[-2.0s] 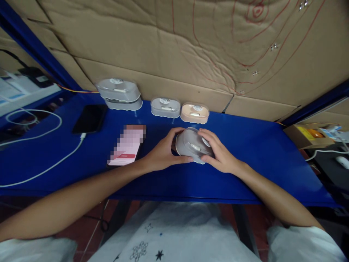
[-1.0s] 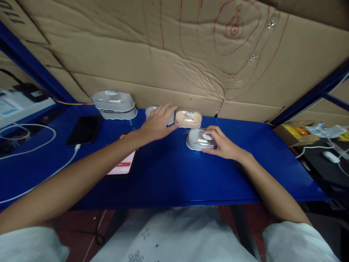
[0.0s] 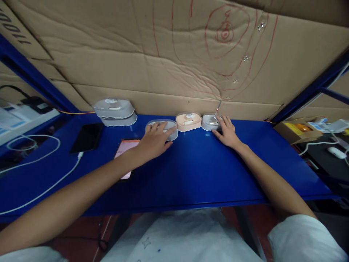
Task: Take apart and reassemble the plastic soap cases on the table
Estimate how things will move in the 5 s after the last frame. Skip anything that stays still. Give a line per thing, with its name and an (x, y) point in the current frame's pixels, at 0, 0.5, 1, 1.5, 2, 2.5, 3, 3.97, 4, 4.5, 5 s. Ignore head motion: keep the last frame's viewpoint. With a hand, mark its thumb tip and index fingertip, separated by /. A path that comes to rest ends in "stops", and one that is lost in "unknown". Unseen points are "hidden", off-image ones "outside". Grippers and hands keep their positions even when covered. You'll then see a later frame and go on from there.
grey soap case tray: (210, 123) (204, 125) (196, 123) (200, 125) (200, 126) (192, 130) (185, 132) (194, 120) stops
clear soap case lid: (210, 121) (204, 122) (196, 120) (200, 122) (200, 124) (192, 127) (185, 130) (193, 118) stops
grey soap case tray: (162, 131) (165, 136) (163, 136) (163, 136) (165, 136) (188, 153) (197, 153) (203, 137) (204, 137) (220, 130) (222, 126)
clear soap case lid: (162, 128) (164, 133) (163, 133) (163, 133) (165, 133) (188, 150) (198, 150) (203, 135) (204, 135) (220, 127) (222, 124)
peach soap case tray: (189, 122) (189, 122) (189, 122) (189, 122) (189, 122) (189, 122) (189, 122) (189, 122) (162, 119) (172, 130) (169, 123)
clear soap case lid: (189, 119) (189, 119) (189, 119) (189, 119) (189, 119) (189, 119) (189, 119) (189, 119) (163, 116) (172, 127) (169, 120)
left hand: (170, 140)/(175, 129) (173, 147)/(177, 134) (173, 147)/(178, 134) (174, 148)/(178, 135) (171, 145)/(173, 131) (185, 163)/(191, 147) (181, 141)/(186, 134) (191, 133)/(194, 119) (187, 130)/(189, 116) (171, 136)/(175, 123) (169, 130)/(169, 116)
right hand: (212, 131)/(215, 118) (226, 101)/(222, 115) (219, 99)/(212, 112) (222, 100)/(215, 113) (206, 137)/(206, 124) (208, 132)/(204, 123) (205, 165)/(196, 142) (208, 146)/(204, 130) (209, 146)/(206, 131) (219, 140)/(220, 124) (226, 133)/(224, 119)

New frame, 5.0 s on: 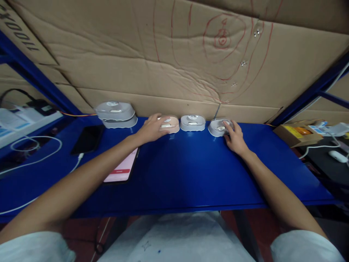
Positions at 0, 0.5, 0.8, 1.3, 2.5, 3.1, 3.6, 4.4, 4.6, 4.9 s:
peach soap case tray: (168, 125) (170, 123) (170, 122) (175, 143) (178, 155) (197, 145) (194, 157) (204, 156) (204, 159) (205, 159)
clear soap case lid: (168, 122) (170, 120) (170, 119) (175, 140) (208, 138) (208, 138) (208, 138) (216, 139) stops
cream soap case base: hidden hidden hidden hidden (181, 164) (171, 153) (167, 153) (171, 158) (172, 159) (171, 149)
left hand: (168, 132)/(169, 118) (172, 130)/(171, 116) (169, 132)/(165, 110) (171, 154)/(171, 134) (179, 167)/(177, 139) (167, 165)/(169, 141) (165, 165)/(168, 139) (163, 172)/(169, 144) (164, 173)/(171, 145) (168, 163)/(169, 139)
right hand: (225, 135)/(223, 122) (218, 133)/(221, 120) (215, 137)/(217, 121) (193, 156)/(189, 133) (186, 164)/(181, 160) (202, 154)/(199, 150) (199, 169)/(195, 166) (213, 150)/(210, 137) (202, 166)/(196, 144) (204, 173)/(195, 147)

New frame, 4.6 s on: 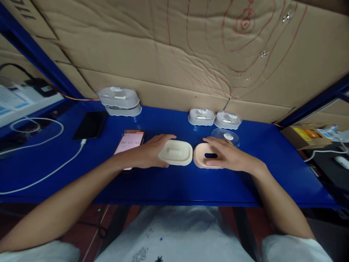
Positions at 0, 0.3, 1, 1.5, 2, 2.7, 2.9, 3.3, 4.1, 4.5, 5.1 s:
peach soap case tray: (209, 155) (209, 155) (188, 153) (186, 145) (186, 147) stops
clear soap case lid: (225, 138) (225, 138) (225, 138) (215, 135) (185, 155) (192, 151) (191, 150) (191, 150) (190, 151) (188, 149) (189, 148)
cream soap case base: (176, 153) (176, 143) (188, 156) (186, 147) hidden hidden hidden hidden hidden hidden hidden
left hand: (168, 166)/(176, 138) (172, 156)/(174, 132) (188, 166)/(186, 134) (179, 141)/(180, 134) unknown
right hand: (207, 162)/(202, 139) (208, 169)/(201, 142) (187, 173)/(182, 148) (211, 143)/(212, 128) (185, 173)/(179, 151) (190, 173)/(184, 145) (190, 173)/(186, 144) (194, 169)/(191, 145) (191, 171)/(184, 149) (189, 168)/(184, 146) (192, 165)/(189, 137)

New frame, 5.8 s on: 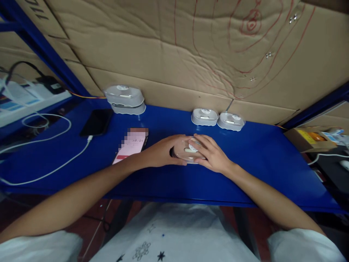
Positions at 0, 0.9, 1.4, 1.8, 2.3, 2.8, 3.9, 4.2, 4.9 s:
grey soap case tray: (231, 122) (227, 126) (220, 137) (208, 141) (196, 155) (192, 147) (219, 129) (200, 139) (198, 155)
clear soap case lid: (231, 119) (227, 124) (221, 135) (210, 139) (207, 133) (210, 135) stops
cream soap case base: hidden hidden hidden hidden (195, 156) (192, 151) (199, 145) (193, 147) (198, 157)
peach soap case tray: (189, 149) (184, 137) (183, 116) (203, 118) stops
clear soap case lid: (191, 147) (184, 134) (183, 113) (203, 115) stops
left hand: (187, 165)/(192, 138) (179, 147)/(182, 128) (179, 121)/(183, 107) (201, 123)/(201, 107) (191, 164)/(195, 132) (190, 163)/(193, 132) (192, 140)/(188, 135) (192, 147)/(187, 126) (188, 173)/(193, 143)
right hand: (194, 163)/(188, 142) (225, 134)/(228, 123) (218, 146)/(217, 132) (208, 152)/(203, 136) (209, 143)/(204, 132) (196, 166)/(191, 152) (232, 121)/(223, 126) (204, 148)/(204, 144) (209, 145)/(209, 128)

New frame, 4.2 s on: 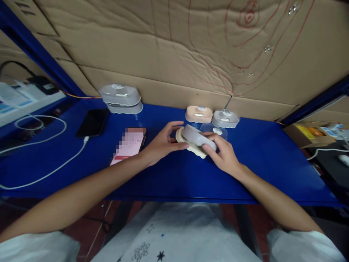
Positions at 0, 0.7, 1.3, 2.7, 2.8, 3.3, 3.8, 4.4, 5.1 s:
grey soap case tray: (226, 119) (226, 119) (226, 119) (226, 119) (226, 119) (226, 119) (228, 117) (195, 136) (168, 114)
clear soap case lid: (226, 116) (226, 116) (226, 116) (226, 116) (226, 116) (226, 116) (228, 115) (193, 134) (168, 113)
grey soap case tray: (198, 138) (197, 154) (195, 144) (232, 149) (231, 147) (228, 148) (240, 145) (229, 120) (227, 117)
clear soap case lid: (215, 132) (212, 132) (199, 133) (234, 147) (233, 145) (230, 146) (241, 142) (230, 118) (228, 115)
cream soap case base: (191, 146) (197, 155) (195, 148) hidden hidden hidden hidden hidden hidden
left hand: (190, 146)/(185, 125) (188, 171)/(192, 142) (192, 153)/(186, 129) (234, 142)/(235, 128) (229, 152)/(230, 131) (216, 157)/(226, 136) (223, 129)/(235, 122) (185, 147)/(194, 140) (168, 127)/(172, 113)
right hand: (203, 146)/(203, 142) (208, 143)/(208, 126) (212, 138)/(202, 128) (237, 162)/(237, 141) (234, 162)/(233, 141) (231, 162)/(229, 144) (244, 156)/(244, 140) (233, 127)/(232, 116) (200, 128)/(198, 113)

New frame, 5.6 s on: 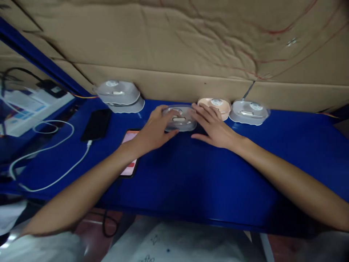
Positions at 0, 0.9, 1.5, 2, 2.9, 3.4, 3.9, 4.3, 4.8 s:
grey soap case tray: (179, 119) (182, 132) (182, 143) (188, 145) (196, 138) (177, 143) (176, 143) (174, 152) (176, 154)
clear soap case lid: (179, 117) (190, 122) (194, 136) (199, 131) (199, 131) (217, 125) (216, 133) (187, 157) (191, 163)
cream soap case base: hidden (184, 140) (184, 148) (183, 162) (179, 154) (182, 149) (181, 147) (182, 158) (183, 160)
left hand: (176, 132)/(180, 117) (185, 158)/(181, 122) (176, 168)/(178, 131) (179, 171)/(179, 131) (175, 148)/(182, 146) (173, 141)/(180, 138) (171, 134)/(181, 137) (172, 143)/(187, 144) (171, 145)/(189, 146)
right hand: (193, 136)/(187, 112) (196, 153)/(187, 137) (195, 171)/(191, 155) (199, 166)/(197, 149) (210, 157)/(205, 146) (208, 154)/(206, 132) (214, 148)/(215, 126) (188, 187)/(183, 158) (191, 184)/(182, 171)

